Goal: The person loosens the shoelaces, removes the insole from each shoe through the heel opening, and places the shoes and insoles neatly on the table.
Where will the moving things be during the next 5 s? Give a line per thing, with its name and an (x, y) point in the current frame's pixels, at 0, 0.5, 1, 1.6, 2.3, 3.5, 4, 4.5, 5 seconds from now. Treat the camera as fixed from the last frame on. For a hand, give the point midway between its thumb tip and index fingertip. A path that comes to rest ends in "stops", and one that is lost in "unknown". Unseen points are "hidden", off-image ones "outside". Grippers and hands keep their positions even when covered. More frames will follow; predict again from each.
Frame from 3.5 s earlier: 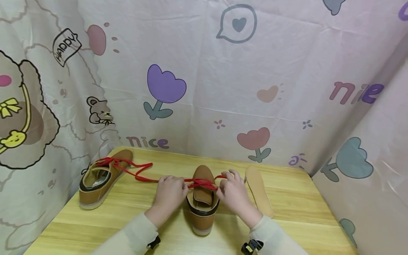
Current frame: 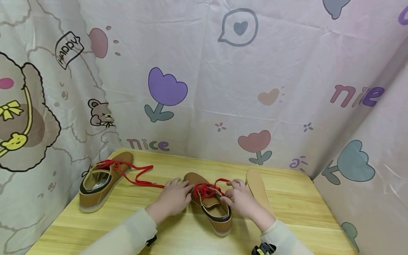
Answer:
left hand: (188, 191) (189, 179) (189, 180) (181, 188) (184, 192) (182, 198) stops
right hand: (219, 202) (222, 209) (224, 207) (222, 198) (228, 201) (225, 195) (217, 199) stops

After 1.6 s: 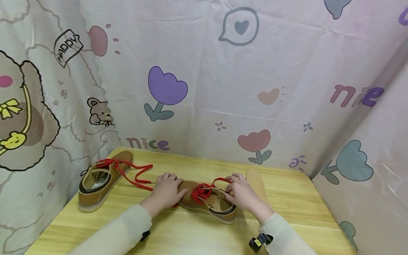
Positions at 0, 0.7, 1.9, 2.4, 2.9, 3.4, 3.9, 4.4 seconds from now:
left hand: (181, 187) (184, 191) (182, 197) stops

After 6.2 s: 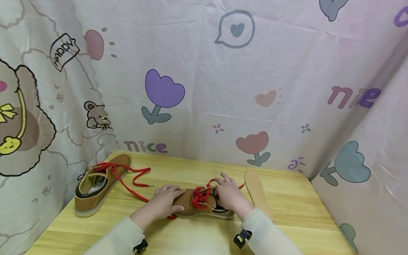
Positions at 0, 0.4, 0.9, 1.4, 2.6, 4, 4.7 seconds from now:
tan insole: hidden hidden (219, 197) (220, 198) (229, 201) (237, 199) (246, 199)
right hand: (214, 203) (214, 202) (220, 191) (218, 192) (233, 197) (237, 194) (249, 194)

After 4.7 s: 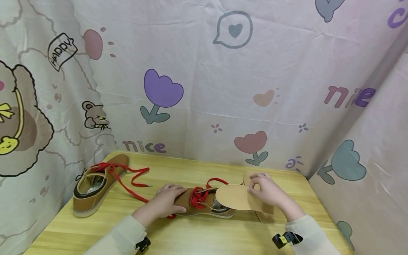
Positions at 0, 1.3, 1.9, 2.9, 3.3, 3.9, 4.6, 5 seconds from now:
tan insole: (245, 198) (267, 192) (276, 191) (277, 196) stops
right hand: (247, 193) (268, 186) (279, 185) (283, 190) (282, 189) (275, 185) (263, 185) (253, 188)

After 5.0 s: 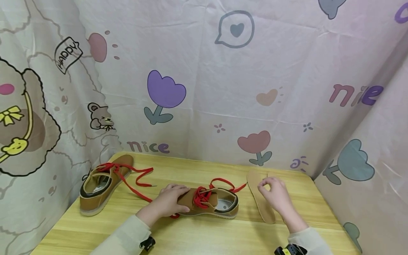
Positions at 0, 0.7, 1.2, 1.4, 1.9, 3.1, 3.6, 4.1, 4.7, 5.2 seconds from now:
left hand: (185, 201) (185, 201) (185, 200) (185, 198) (183, 189) (183, 190) (189, 181) (194, 195) (192, 191) (190, 191)
right hand: (257, 189) (237, 196) (231, 200) (231, 202) (227, 209) (221, 202) (217, 207) (217, 205) (212, 207) (207, 208)

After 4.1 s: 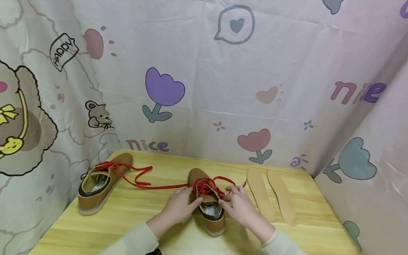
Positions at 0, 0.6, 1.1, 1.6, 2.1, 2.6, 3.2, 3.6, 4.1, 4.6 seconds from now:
brown shoe with red laces: (207, 201) (204, 200) (202, 200) (200, 200) (200, 200) (200, 200) (200, 199) (199, 199) (192, 198) (180, 195)
left hand: (193, 194) (191, 191) (189, 190) (187, 187) (193, 183) (203, 185) (206, 193) (203, 193) (195, 193) (183, 190)
right hand: (216, 204) (212, 206) (207, 208) (208, 207) (214, 208) (219, 209) (222, 213) (226, 215) (233, 213) (240, 211)

